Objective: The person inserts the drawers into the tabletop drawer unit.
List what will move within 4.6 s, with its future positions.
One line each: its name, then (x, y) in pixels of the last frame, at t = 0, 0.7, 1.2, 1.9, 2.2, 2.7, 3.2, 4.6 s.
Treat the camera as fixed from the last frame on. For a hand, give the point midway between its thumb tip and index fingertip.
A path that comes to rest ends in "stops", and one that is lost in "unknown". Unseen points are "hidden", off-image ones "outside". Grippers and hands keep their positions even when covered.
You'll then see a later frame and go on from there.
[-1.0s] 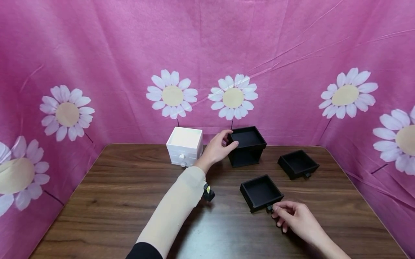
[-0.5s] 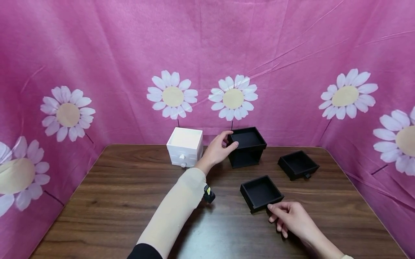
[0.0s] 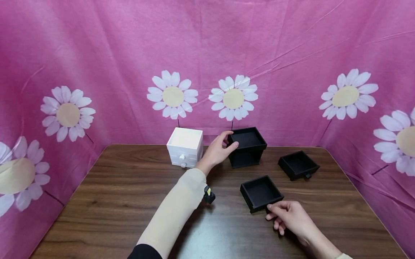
small black drawer: (261, 194) (262, 193) (262, 190) (259, 182) (256, 179) (253, 173) (252, 170) (251, 167)
right hand: (272, 213) (273, 210) (271, 206) (268, 197) (266, 193) (263, 187) (261, 183) (257, 179)

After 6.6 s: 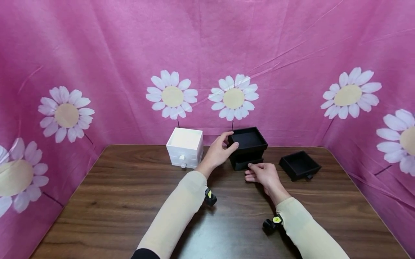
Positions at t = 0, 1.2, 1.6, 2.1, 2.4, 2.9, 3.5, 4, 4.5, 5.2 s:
right hand: (253, 168) (257, 170) (260, 172) (267, 172) (272, 173) (282, 175) (295, 177) (310, 178) (321, 179) (316, 178)

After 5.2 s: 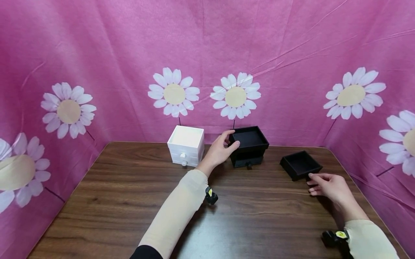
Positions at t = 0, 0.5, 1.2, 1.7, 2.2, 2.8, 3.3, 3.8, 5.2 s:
small black drawer: (301, 165) (301, 165) (302, 167) (302, 171) (301, 174) (294, 176) (283, 175) (274, 173) (260, 164)
right hand: (317, 179) (315, 179) (314, 178) (314, 183) (314, 189) (306, 190) (294, 189) (284, 187) (267, 177)

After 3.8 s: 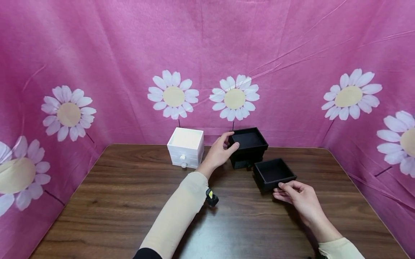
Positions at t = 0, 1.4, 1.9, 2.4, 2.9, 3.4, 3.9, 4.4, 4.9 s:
small black drawer: (274, 174) (259, 165) (258, 164) (257, 164) (256, 163) (256, 162) (254, 159) (252, 157) (250, 156)
right hand: (283, 188) (267, 178) (265, 177) (263, 177) (264, 177) (263, 174) (260, 170) (259, 167) (256, 162)

